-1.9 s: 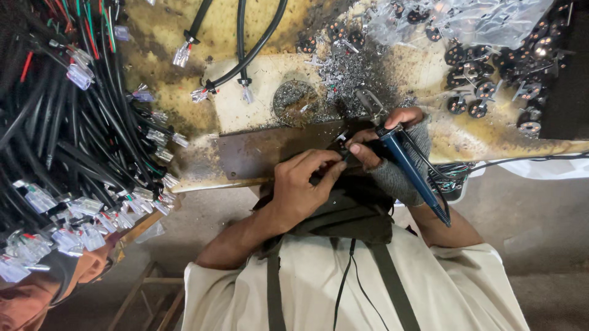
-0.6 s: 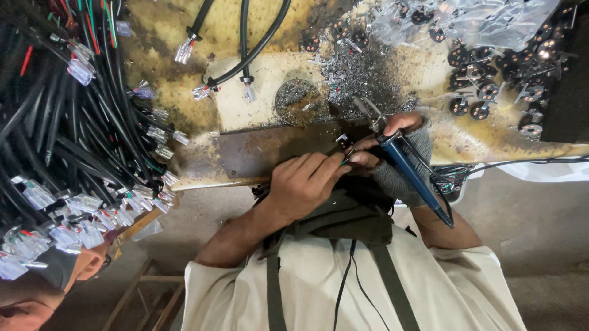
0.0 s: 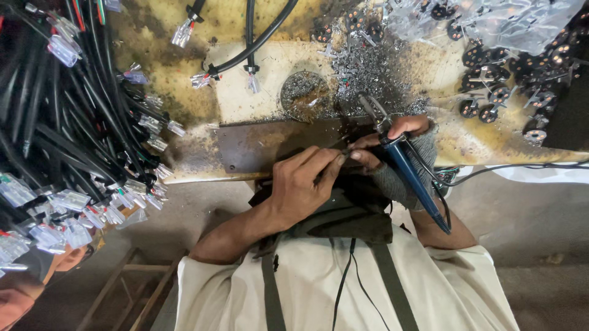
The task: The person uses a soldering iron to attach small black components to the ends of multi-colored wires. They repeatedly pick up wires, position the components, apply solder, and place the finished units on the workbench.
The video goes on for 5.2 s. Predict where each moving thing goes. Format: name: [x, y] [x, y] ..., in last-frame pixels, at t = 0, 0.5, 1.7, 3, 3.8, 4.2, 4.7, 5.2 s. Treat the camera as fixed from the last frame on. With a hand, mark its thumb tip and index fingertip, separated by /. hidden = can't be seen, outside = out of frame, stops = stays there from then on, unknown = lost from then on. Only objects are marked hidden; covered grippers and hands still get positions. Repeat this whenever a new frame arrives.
blue soldering iron: [405, 165] [397, 192] [370, 178] [395, 202] [396, 207] [397, 204] [377, 167] [372, 171]
black cable with red and green wires: [320, 169] [316, 165] [280, 157] [318, 165] [320, 168] [320, 164] [314, 156] [302, 159]
left hand: [340, 157]/[337, 155] [340, 155]/[341, 163] [302, 138]/[294, 136] [337, 156]/[328, 152] [339, 159]/[328, 154] [338, 154]/[328, 150] [335, 152]/[322, 146] [324, 149]/[323, 138]
right hand: [352, 149]/[384, 131] [393, 179]/[355, 167] [349, 149]/[338, 156] [367, 180]/[380, 178] [373, 187]/[385, 186] [373, 179]/[386, 177] [346, 148]/[366, 142] [335, 143]/[343, 135]

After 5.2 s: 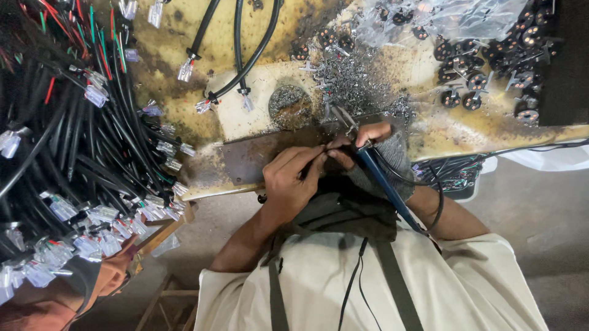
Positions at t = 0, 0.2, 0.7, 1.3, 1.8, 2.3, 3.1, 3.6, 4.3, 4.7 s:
blue soldering iron: [377, 173] [373, 176] [367, 172] [368, 174] [357, 182] [364, 175] [392, 202] [393, 209] [405, 206] [403, 203]
black cable with red and green wires: [306, 167] [300, 165] [288, 169] [283, 167] [300, 182] [305, 172] [313, 171] stops
small round black component: hidden hidden [314, 156] [315, 164] [319, 154] [322, 156] stops
left hand: [322, 155]/[319, 145] [318, 156]/[318, 146] [306, 150]/[302, 151] [304, 154]/[296, 159] [325, 169]/[326, 168] [319, 160]/[312, 162] [327, 162]/[317, 165] [329, 161]/[318, 163] [329, 163]/[317, 162] [325, 163]/[316, 162]
right hand: [338, 151]/[345, 142] [335, 150]/[351, 144] [330, 160]/[334, 147] [330, 165]/[350, 151] [333, 167]/[339, 167] [342, 163]/[345, 166] [365, 184]/[372, 179] [370, 188]/[374, 185] [372, 190]/[377, 185] [370, 181]/[375, 174]

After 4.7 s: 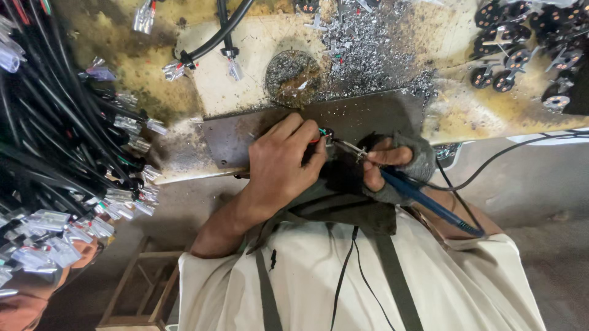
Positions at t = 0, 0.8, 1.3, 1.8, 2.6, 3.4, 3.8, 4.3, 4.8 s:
blue soldering iron: [400, 184] [399, 178] [382, 175] [444, 30] [378, 145] [376, 134] [399, 140] [501, 156] outside
black cable with red and green wires: [309, 149] [305, 140] [305, 143] [303, 135] [300, 133] stops
small round black component: [326, 135] [323, 131] [323, 132] [324, 125] [322, 124] stops
left hand: [322, 141]/[313, 141] [318, 136]/[308, 134] [317, 137]/[308, 138] [320, 131]/[309, 129] [318, 129]/[307, 131] stops
right hand: [367, 158]/[373, 151] [361, 157]/[370, 153] [363, 156]/[364, 147] outside [375, 116]/[369, 86] [379, 99]/[363, 68] [362, 118]/[396, 103] outside outside

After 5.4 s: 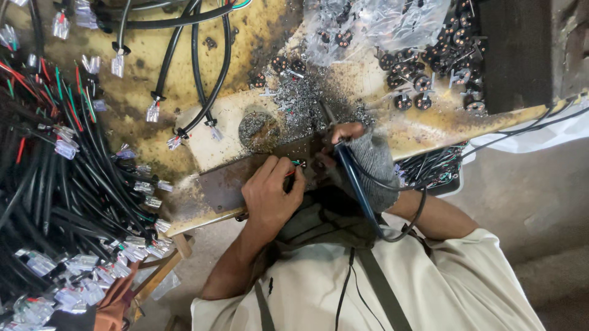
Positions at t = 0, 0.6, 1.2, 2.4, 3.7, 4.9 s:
blue soldering iron: [350, 168] [346, 176] [349, 175] [350, 169] [349, 167] [364, 166]
black cable with red and green wires: [288, 178] [267, 182] [159, 97] stops
small round black component: [301, 164] [283, 162] hidden hidden hidden hidden
small round black component: [316, 150] [317, 157] [312, 165] [299, 162] [296, 163] [296, 168]
bunch of black cables: [101, 173] [101, 173] [101, 173] [97, 171] [136, 151] [134, 155]
left hand: [298, 168]/[291, 171] [281, 168]/[259, 165] [170, 125]/[121, 85] [145, 151]/[63, 159] [156, 145]/[126, 154] [309, 195]/[306, 197]
right hand: [323, 155]/[334, 139] [313, 158]/[329, 150] [326, 169]/[326, 158] [313, 157]/[333, 143] [313, 156]/[333, 140] [322, 170]/[342, 144]

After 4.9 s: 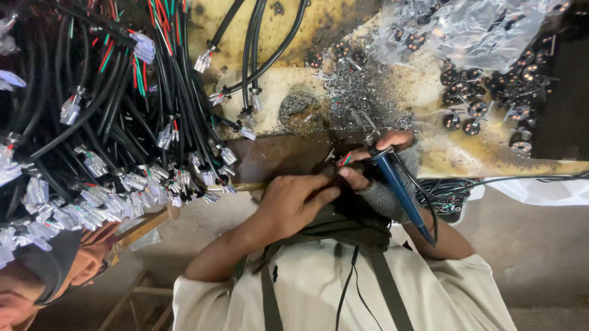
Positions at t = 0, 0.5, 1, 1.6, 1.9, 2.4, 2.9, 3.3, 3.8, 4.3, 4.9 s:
blue soldering iron: [391, 177] [390, 172] [379, 186] [374, 195] [399, 205] [382, 221] [384, 224] [403, 216] [387, 223] [400, 217] [373, 199]
black cable with red and green wires: [327, 179] [320, 174] [288, 168] [300, 178] [312, 178] [317, 181] [320, 181] [321, 180] [322, 181] [321, 181] [323, 175]
left hand: [329, 190]/[324, 192] [327, 172]/[328, 162] [304, 154]/[298, 148] [321, 167]/[315, 161] [332, 170]/[325, 162] [331, 174]/[325, 170] [333, 172]/[326, 170] [335, 173]/[327, 170] [335, 173]/[327, 172] [334, 174]/[326, 172] [334, 174]/[325, 164]
right hand: [347, 169]/[377, 149] [351, 163]/[383, 145] [345, 171]/[368, 157] [345, 179]/[365, 155] [374, 182]/[390, 176] [362, 197]/[370, 197] [366, 195]/[373, 196] [376, 194]/[385, 193] [371, 193]/[377, 196] [372, 195]/[380, 190] [346, 177]/[349, 170]

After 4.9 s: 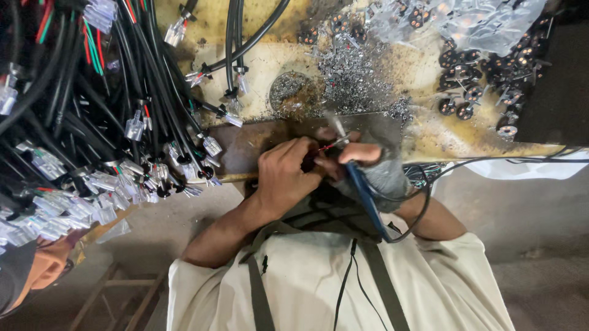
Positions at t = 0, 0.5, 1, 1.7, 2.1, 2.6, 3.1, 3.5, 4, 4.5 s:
blue soldering iron: [359, 182] [355, 181] [353, 173] [364, 169] [358, 172] [357, 177] [343, 175] [347, 173] [374, 196] [367, 205]
small round black component: [324, 145] [325, 141] [318, 137] [319, 139] [306, 141] [301, 146] [310, 144] [312, 145] [314, 147] [317, 147]
black cable with red and green wires: [309, 160] [289, 162] [285, 164] [293, 166] [277, 156] [271, 150] [283, 165] [292, 155] [302, 159] [307, 160]
left hand: [323, 159]/[313, 149] [316, 161]/[315, 148] [310, 155]/[306, 142] [314, 154]/[312, 148] [291, 138]/[288, 138] [289, 136]/[281, 139] [308, 161]/[307, 158] [303, 152]/[302, 147] [314, 152]/[305, 151] [317, 153]/[306, 150]
right hand: [332, 160]/[336, 153] [335, 167]/[340, 168] [326, 155]/[323, 150] [329, 154]/[354, 145] [314, 151]/[318, 150] [317, 160]/[342, 150] [323, 163]/[333, 152] [329, 153]/[332, 153] [344, 172]/[356, 171] [350, 180]/[359, 180]

